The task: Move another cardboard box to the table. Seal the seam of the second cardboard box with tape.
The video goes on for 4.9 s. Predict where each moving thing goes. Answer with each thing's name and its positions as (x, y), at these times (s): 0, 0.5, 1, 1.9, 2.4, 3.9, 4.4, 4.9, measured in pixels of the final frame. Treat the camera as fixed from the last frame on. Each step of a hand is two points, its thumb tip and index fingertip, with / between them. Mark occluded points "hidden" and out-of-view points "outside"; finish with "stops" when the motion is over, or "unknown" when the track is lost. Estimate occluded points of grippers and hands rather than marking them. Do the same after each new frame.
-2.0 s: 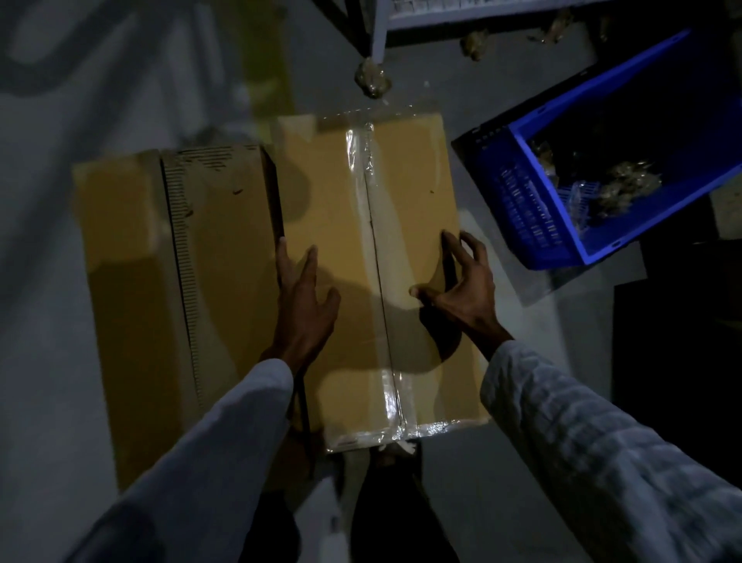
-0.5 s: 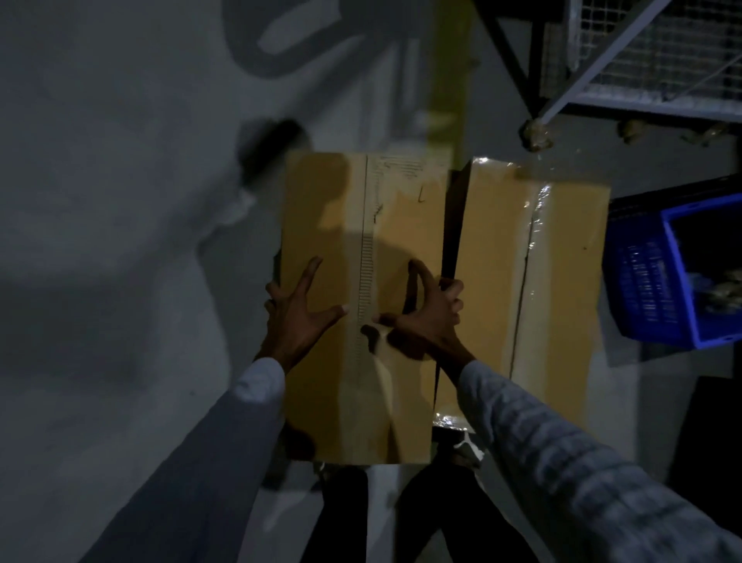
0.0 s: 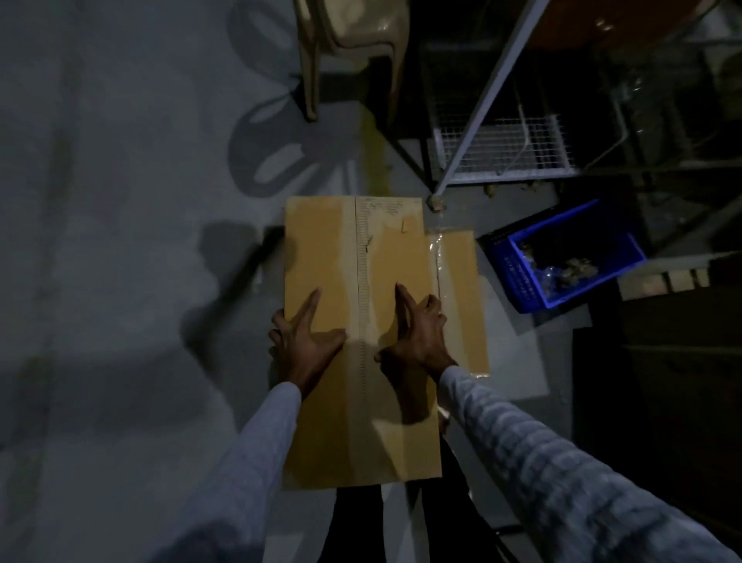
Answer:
cardboard box with torn seam: (361, 339) (468, 415) outside hidden hidden outside outside outside
left hand: (349, 332)/(318, 289) (468, 389)/(437, 303) outside unknown
right hand: (376, 357)/(402, 285) (485, 442)/(565, 347) outside unknown

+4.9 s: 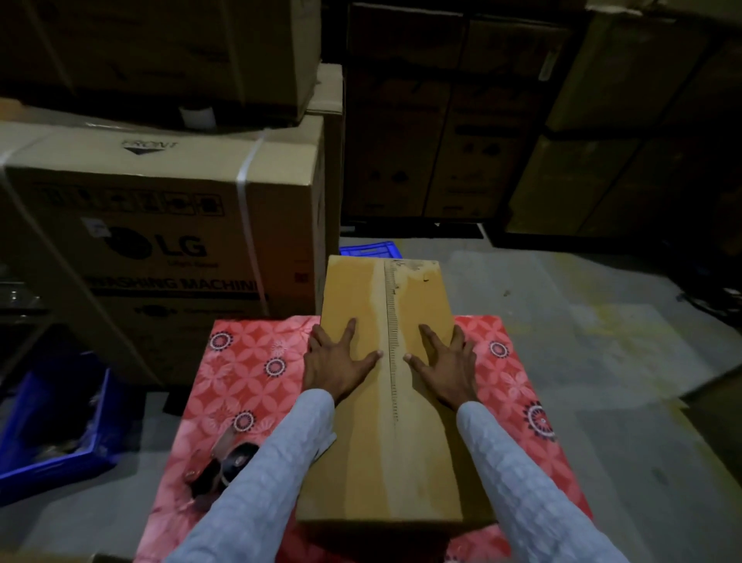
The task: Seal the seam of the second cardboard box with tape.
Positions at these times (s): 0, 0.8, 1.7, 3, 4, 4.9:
red tape dispenser: (223, 468) (223, 468) (223, 468) (223, 468) (226, 480) (205, 456)
left hand: (379, 353)/(351, 319) (398, 409)/(360, 353) (406, 402)/(363, 352) (317, 381)/(322, 365) (223, 492)/(192, 502) (218, 490)/(212, 492)
right hand: (407, 357)/(425, 327) (399, 380)/(401, 357) (397, 401)/(395, 384) (321, 390)/(318, 366) (242, 485)/(244, 469) (213, 445)/(214, 437)

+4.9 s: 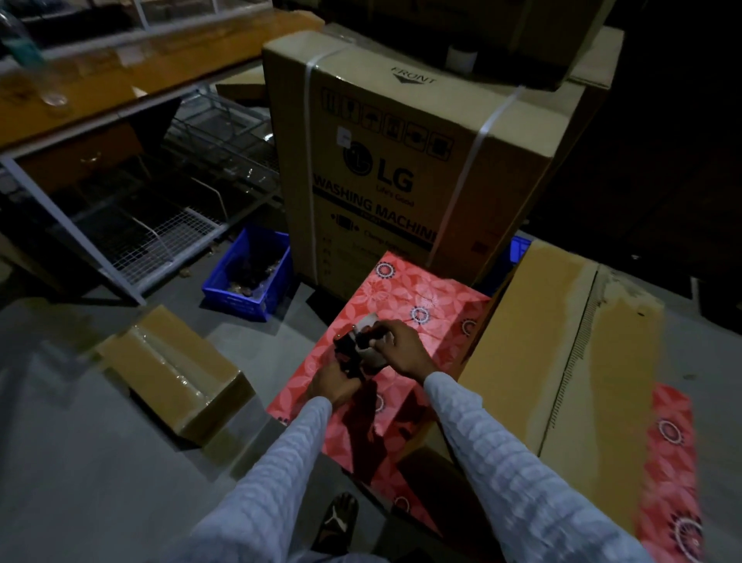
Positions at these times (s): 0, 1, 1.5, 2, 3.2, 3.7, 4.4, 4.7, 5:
cardboard box with torn seam: (562, 389) (562, 389) (539, 407) (515, 396) (510, 379) (498, 380) stops
red tape dispenser: (362, 348) (514, 283) (565, 294) (563, 294) (631, 296) (656, 326) (703, 344) (696, 347) (688, 353)
left hand: (362, 379)/(355, 377) (499, 323)/(492, 330) (541, 333)/(538, 338) (541, 336)/(538, 339) (599, 332)/(590, 339) (613, 356)/(603, 359) (646, 372)/(635, 373) (638, 378)/(633, 379) (620, 377)/(620, 374)
right hand: (374, 344)/(374, 338) (568, 384)/(582, 362) (544, 399)/(581, 396) (554, 359)/(587, 346) (618, 350)/(652, 348) (666, 376)/(637, 376) (678, 390)/(677, 387) (684, 386)/(686, 390) (701, 378)/(690, 370)

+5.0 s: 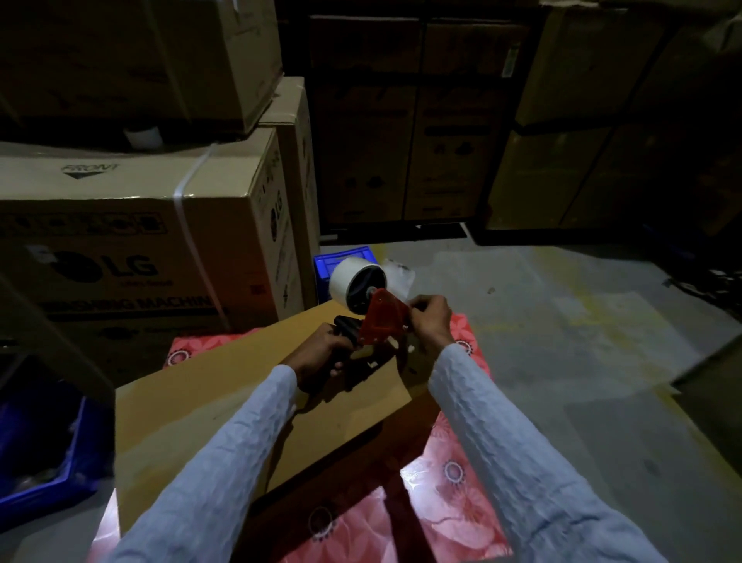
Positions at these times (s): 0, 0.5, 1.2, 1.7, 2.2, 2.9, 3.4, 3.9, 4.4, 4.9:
cardboard box with torn seam: (290, 412) (290, 412) (290, 412) (290, 412) (290, 412) (290, 412) (290, 412) (290, 412) (303, 378) (305, 377)
red tape dispenser: (371, 308) (358, 317) (363, 325) (365, 328) (369, 324) (329, 342) (288, 367) (290, 369) (310, 337) (304, 321)
left hand: (351, 350)/(352, 348) (340, 355)/(329, 362) (345, 358)/(340, 367) (343, 361)/(345, 368) (344, 351)/(341, 354) (301, 370)/(293, 379) (259, 401)/(251, 408) (259, 403)/(254, 402) (286, 369)/(277, 368) (281, 357)/(271, 369)
right hand: (412, 313)/(403, 311) (426, 312)/(425, 314) (430, 317)/(428, 319) (424, 329)/(433, 333) (410, 325)/(409, 319) (398, 316)/(408, 313) (396, 327)/(395, 320) (325, 378)/(331, 357) (334, 346)/(340, 325) (345, 347)/(342, 339)

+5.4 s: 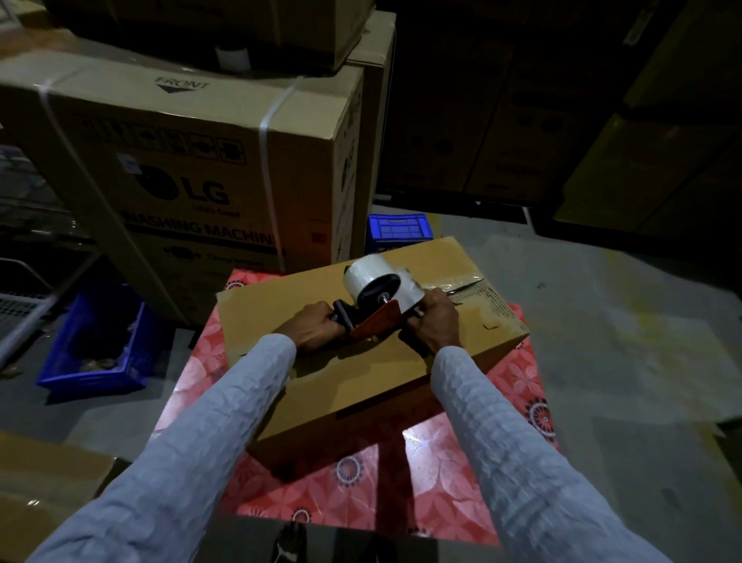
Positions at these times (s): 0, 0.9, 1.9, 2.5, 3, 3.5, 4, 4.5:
cardboard box with torn seam: (365, 337) (365, 337) (365, 337) (378, 322) (394, 312) (400, 312) (409, 307) (420, 295)
red tape dispenser: (377, 302) (310, 318) (277, 326) (308, 316) (286, 322) (247, 348) (266, 345) (342, 356)
left hand: (352, 328)/(336, 333) (274, 350)/(258, 357) (240, 358)/(230, 364) (268, 347)/(255, 354) (247, 358)/(235, 366) (208, 389)/(194, 391) (223, 387)/(226, 383) (326, 411)/(333, 407)
right hand: (408, 318)/(417, 312) (395, 303)/(399, 301) (309, 348)/(322, 329) (341, 327)/(346, 312) (349, 322)/(351, 315) (330, 325)/(328, 317) (313, 341)/(314, 326) (383, 335)/(376, 326)

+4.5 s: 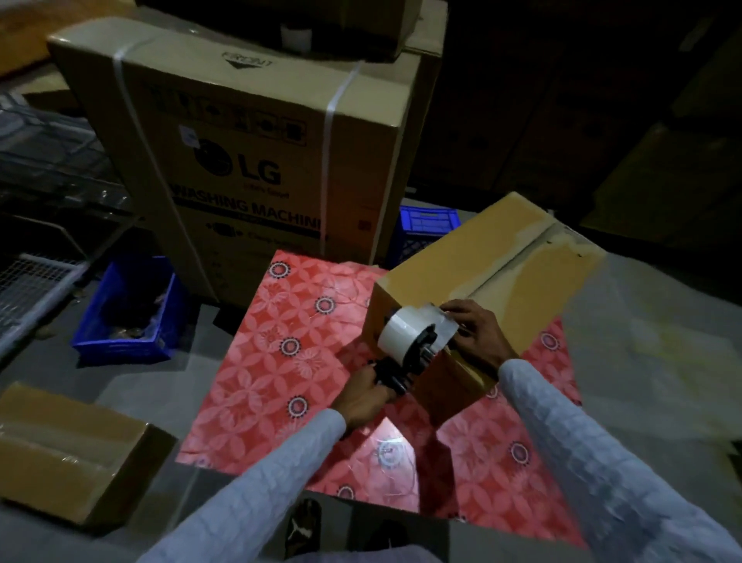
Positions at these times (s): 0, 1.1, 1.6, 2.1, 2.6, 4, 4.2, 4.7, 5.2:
red tape dispenser: (412, 342) (408, 363) (411, 356) (411, 350) (414, 347) (399, 360) (400, 359) (399, 365) (354, 371)
left hand: (393, 393)/(401, 390) (394, 402)/(384, 412) (399, 394)/(392, 403) (398, 388)/(392, 393) (395, 384)/(392, 395) (392, 395)/(387, 391) (394, 390)/(386, 386) (386, 395)/(374, 396) (330, 385)/(312, 389)
right hand: (446, 325)/(439, 316) (407, 353)/(430, 340) (401, 359)/(433, 335) (398, 354)/(428, 335) (404, 348)/(434, 339) (380, 375)/(421, 337) (382, 367)/(422, 342) (381, 380)/(423, 350) (415, 348)/(432, 335)

